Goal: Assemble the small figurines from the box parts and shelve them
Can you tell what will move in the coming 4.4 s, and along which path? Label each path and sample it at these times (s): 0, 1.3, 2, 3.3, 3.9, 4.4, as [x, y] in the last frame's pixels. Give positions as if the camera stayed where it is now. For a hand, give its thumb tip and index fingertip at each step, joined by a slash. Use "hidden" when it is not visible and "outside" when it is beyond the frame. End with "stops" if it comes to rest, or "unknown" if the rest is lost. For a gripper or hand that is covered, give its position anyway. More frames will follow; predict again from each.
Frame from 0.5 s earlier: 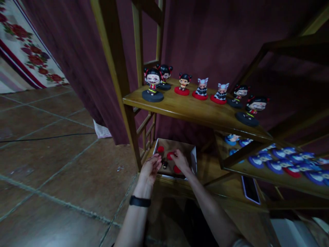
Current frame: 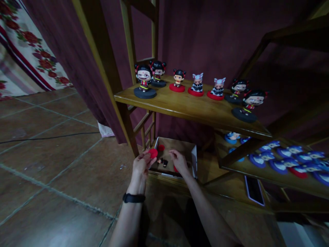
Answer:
red round figurine base: [153, 153] [172, 159] stops
small black-haired figurine: [160, 161] [179, 157] [177, 159] [172, 155] stops
left hand: [153, 155]/[152, 151] [171, 158]/[171, 156] [173, 159]/[171, 158] [173, 159]/[171, 158] [177, 161]/[174, 159] [175, 160]/[172, 158]
right hand: [170, 154]/[167, 153] [178, 159]/[178, 155] [178, 161]/[175, 158] [178, 161]/[180, 152] [178, 161]/[178, 160] [177, 161]/[176, 161]

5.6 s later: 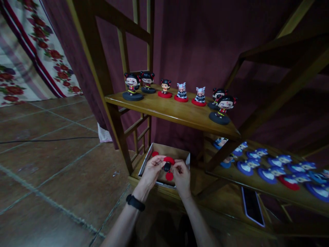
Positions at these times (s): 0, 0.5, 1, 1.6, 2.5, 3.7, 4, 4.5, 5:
red round figurine base: [169, 160] [164, 168] [164, 166] [165, 168] [168, 166] [170, 163] [170, 163] [167, 171] [162, 212]
small black-haired figurine: [167, 167] [165, 162] [166, 162] [166, 163] [168, 161] [167, 158] [167, 159] [166, 166] [162, 205]
left hand: [166, 163]/[165, 158] [164, 165]/[163, 161] [167, 167]/[165, 163] [167, 166]/[164, 163] [168, 166]/[166, 160] [170, 167]/[169, 160] [171, 168]/[170, 162] [173, 176]/[166, 167] [170, 220]/[161, 206]
right hand: [173, 167]/[173, 168] [167, 166]/[168, 165] [166, 165]/[168, 166] [166, 166]/[168, 168] [170, 164]/[171, 163] [175, 164]/[174, 161] [176, 164]/[174, 161] [174, 169]/[173, 167] [175, 213]/[172, 206]

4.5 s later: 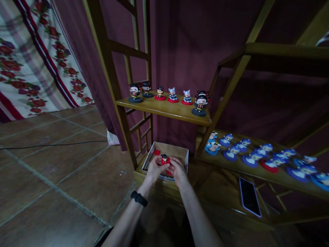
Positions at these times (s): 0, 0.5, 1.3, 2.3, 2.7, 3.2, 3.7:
red round figurine base: [166, 162] [160, 193] [166, 206] [164, 213] [163, 208] [168, 211] hidden
small black-haired figurine: [164, 158] [161, 188] [167, 199] [165, 206] [167, 202] [173, 206] [173, 208]
left hand: [170, 165]/[164, 159] [167, 199]/[160, 189] [173, 216]/[166, 204] [169, 215]/[166, 207] [171, 216]/[167, 202] [169, 219]/[169, 200] [166, 219]/[171, 202]
right hand: [171, 160]/[171, 159] [171, 193]/[169, 189] [172, 206]/[172, 201] [167, 214]/[169, 206] [168, 209]/[169, 204] [170, 211]/[171, 200] [171, 212]/[172, 199]

